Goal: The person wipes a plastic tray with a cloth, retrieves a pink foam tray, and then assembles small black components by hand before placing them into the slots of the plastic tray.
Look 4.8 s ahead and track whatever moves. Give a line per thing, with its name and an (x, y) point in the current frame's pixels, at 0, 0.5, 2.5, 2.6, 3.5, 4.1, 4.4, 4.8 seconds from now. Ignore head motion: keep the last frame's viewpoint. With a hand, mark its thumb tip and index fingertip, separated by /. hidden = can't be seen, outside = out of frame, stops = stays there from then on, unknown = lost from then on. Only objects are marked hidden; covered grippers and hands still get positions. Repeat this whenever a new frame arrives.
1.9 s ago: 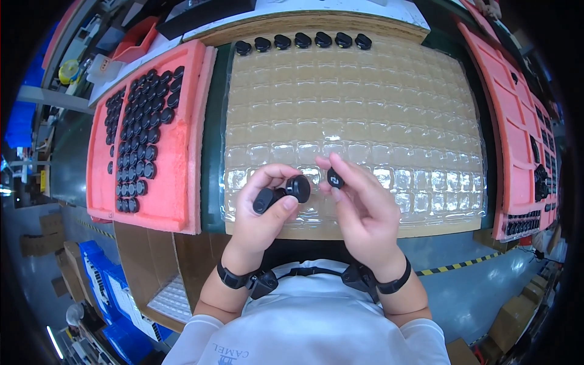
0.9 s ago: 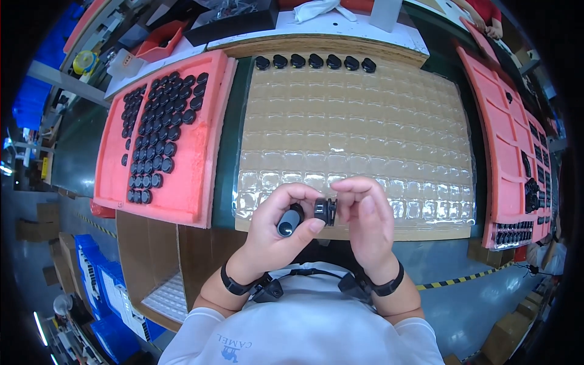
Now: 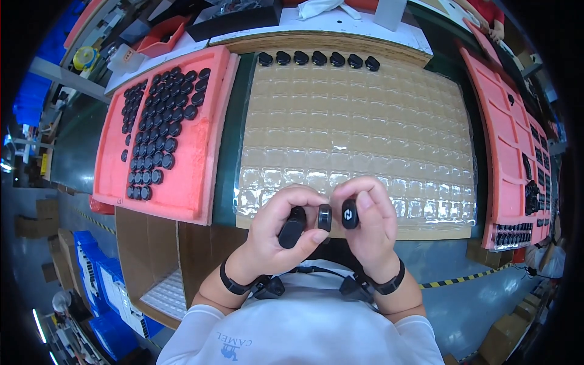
bunch of black oval pieces: (292, 228) (286, 226) (278, 198) (276, 198) (212, 228) (263, 226) (280, 231) (294, 240)
round black base: (324, 218) (318, 216) (387, 69) stops
black oval piece: (349, 214) (330, 216) (388, 66) stops
round black base: (168, 162) (168, 162) (168, 162) (168, 162) (168, 178) (289, 229) (314, 226) (330, 232)
black oval piece: hidden hidden hidden hidden (136, 188) (294, 252) (363, 238) (343, 240)
left hand: (326, 233)/(322, 201) (320, 231)/(315, 196) (297, 196)/(288, 167) (294, 198)/(288, 170) (228, 226)/(232, 213) (293, 240)/(306, 204) (318, 239)/(317, 203) (326, 239)/(325, 208)
right hand: (355, 205)/(333, 194) (354, 202)/(332, 189) (278, 203)/(260, 192) (273, 204)/(256, 193) (186, 171)/(179, 160) (329, 233)/(326, 210) (378, 212)/(358, 194) (349, 216)/(345, 196)

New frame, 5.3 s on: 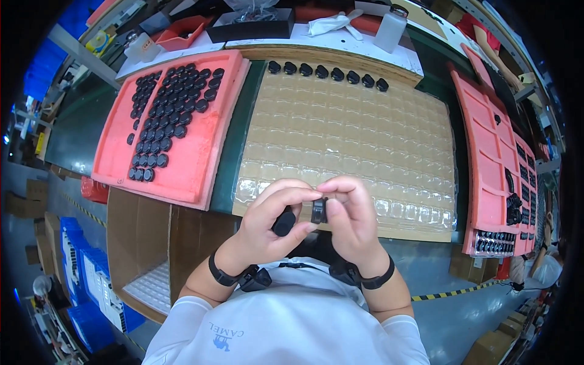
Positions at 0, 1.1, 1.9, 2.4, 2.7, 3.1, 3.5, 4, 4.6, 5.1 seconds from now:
bunch of black oval pieces: (284, 222) (277, 221) (280, 193) (276, 186) (276, 188) (274, 181) (272, 182) (282, 187) (283, 193) (276, 205)
round black base: (318, 211) (311, 209) (313, 182) (403, 96) (398, 93) stops
black oval piece: (326, 210) (323, 202) (322, 183) (406, 93) (401, 91) (396, 88) stops
round black base: (202, 106) (202, 106) (202, 106) (202, 106) (202, 106) (202, 106) (202, 106) (202, 106) (232, 132) (304, 202)
black oval piece: hidden hidden hidden hidden hidden hidden hidden (226, 105) (236, 125) (312, 204)
left hand: (310, 223)/(313, 193) (305, 222)/(308, 190) (308, 197)/(308, 169) (299, 186)/(298, 171) (299, 189)/(298, 173) (259, 165)/(291, 166) (243, 157)/(285, 158) (274, 163)/(297, 180) (304, 196)/(299, 197) (301, 211)/(312, 186)
right hand: (334, 201)/(326, 186) (330, 208)/(323, 182) (326, 193)/(330, 171) (403, 98)/(408, 98) (398, 91)/(405, 92) (392, 86)/(396, 78) (282, 183)/(269, 170) (227, 111)/(229, 103) (243, 133)/(237, 118) (317, 216)/(316, 195)

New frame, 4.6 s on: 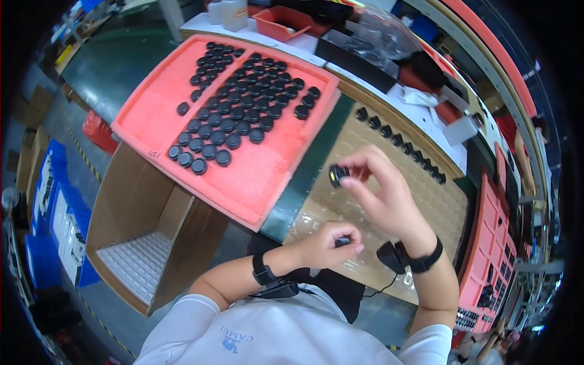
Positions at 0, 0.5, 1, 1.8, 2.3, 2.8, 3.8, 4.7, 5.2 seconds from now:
bunch of black oval pieces: (342, 242) (351, 260) (358, 267) (362, 272) (364, 276) (365, 278) (359, 251) (347, 243) (341, 239)
round black base: (335, 176) (375, 265) (380, 266) (384, 271) (386, 274) (387, 278) (392, 251) (447, 184) (449, 186)
black oval piece: (343, 172) (382, 269) (412, 272) (405, 276) (394, 276) (398, 282) (398, 254) (449, 184) (450, 184)
left hand: (361, 252)/(354, 250) (374, 273)/(378, 250) (373, 277)/(385, 255) (378, 283)/(388, 259) (381, 288)/(391, 263) (380, 291)/(390, 264) (378, 261)/(381, 237) (355, 227)/(357, 225) (335, 208)/(357, 201)
right hand: (347, 184)/(347, 167) (380, 278)/(388, 263) (418, 275)/(410, 259) (407, 272)/(406, 260) (398, 275)/(400, 261) (416, 279)/(404, 264) (396, 262)/(408, 249) (448, 187)/(452, 183) (353, 246)/(353, 231)

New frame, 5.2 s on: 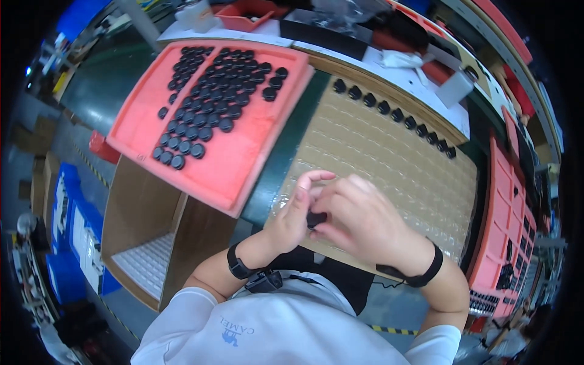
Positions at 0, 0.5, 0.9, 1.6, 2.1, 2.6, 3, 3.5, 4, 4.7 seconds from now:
bunch of black oval pieces: (315, 219) (240, 233) (186, 222) (259, 230) (338, 248) (346, 257) (343, 261) (340, 262) (336, 259) (348, 233)
round black base: (197, 151) (197, 151) (200, 152) (278, 232) (368, 254) (381, 265) (382, 270) (381, 271) (379, 270) (394, 246)
black oval piece: hidden (222, 200) (186, 151) (269, 244) (411, 266) (416, 276) (408, 283) (402, 279) (410, 274) (406, 251)
left hand: (297, 186)/(335, 177) (232, 212)/(257, 197) (192, 224)/(191, 210) (280, 240)/(291, 213) (356, 264)/(365, 234) (359, 270)/(376, 245) (356, 272)/(374, 250) (355, 272)/(370, 248) (353, 271)/(365, 245) (361, 249)/(370, 221)
right hand: (330, 226)/(324, 209) (251, 207)/(249, 189) (204, 152)/(199, 141) (297, 244)/(290, 231) (410, 256)/(395, 239) (399, 256)/(392, 242) (399, 259)/(390, 246) (388, 256)/(385, 242) (396, 259)/(388, 239) (386, 251)/(398, 235)

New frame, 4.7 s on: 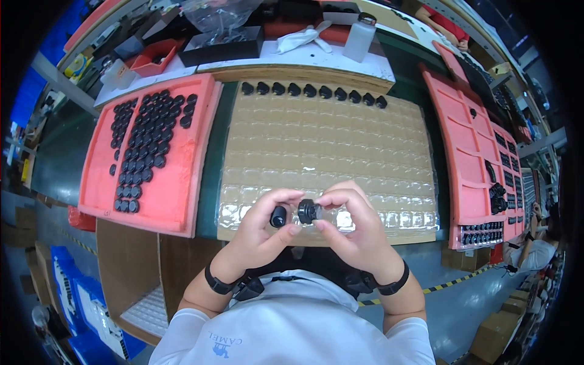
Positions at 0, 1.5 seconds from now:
bunch of black oval pieces: (278, 216) (281, 204)
round black base: (306, 211) (370, 98)
black oval piece: (316, 211) (371, 95)
left hand: (298, 227)/(297, 197) (284, 214)/(282, 174)
right hand: (322, 220)/(325, 200) (310, 208)/(296, 187)

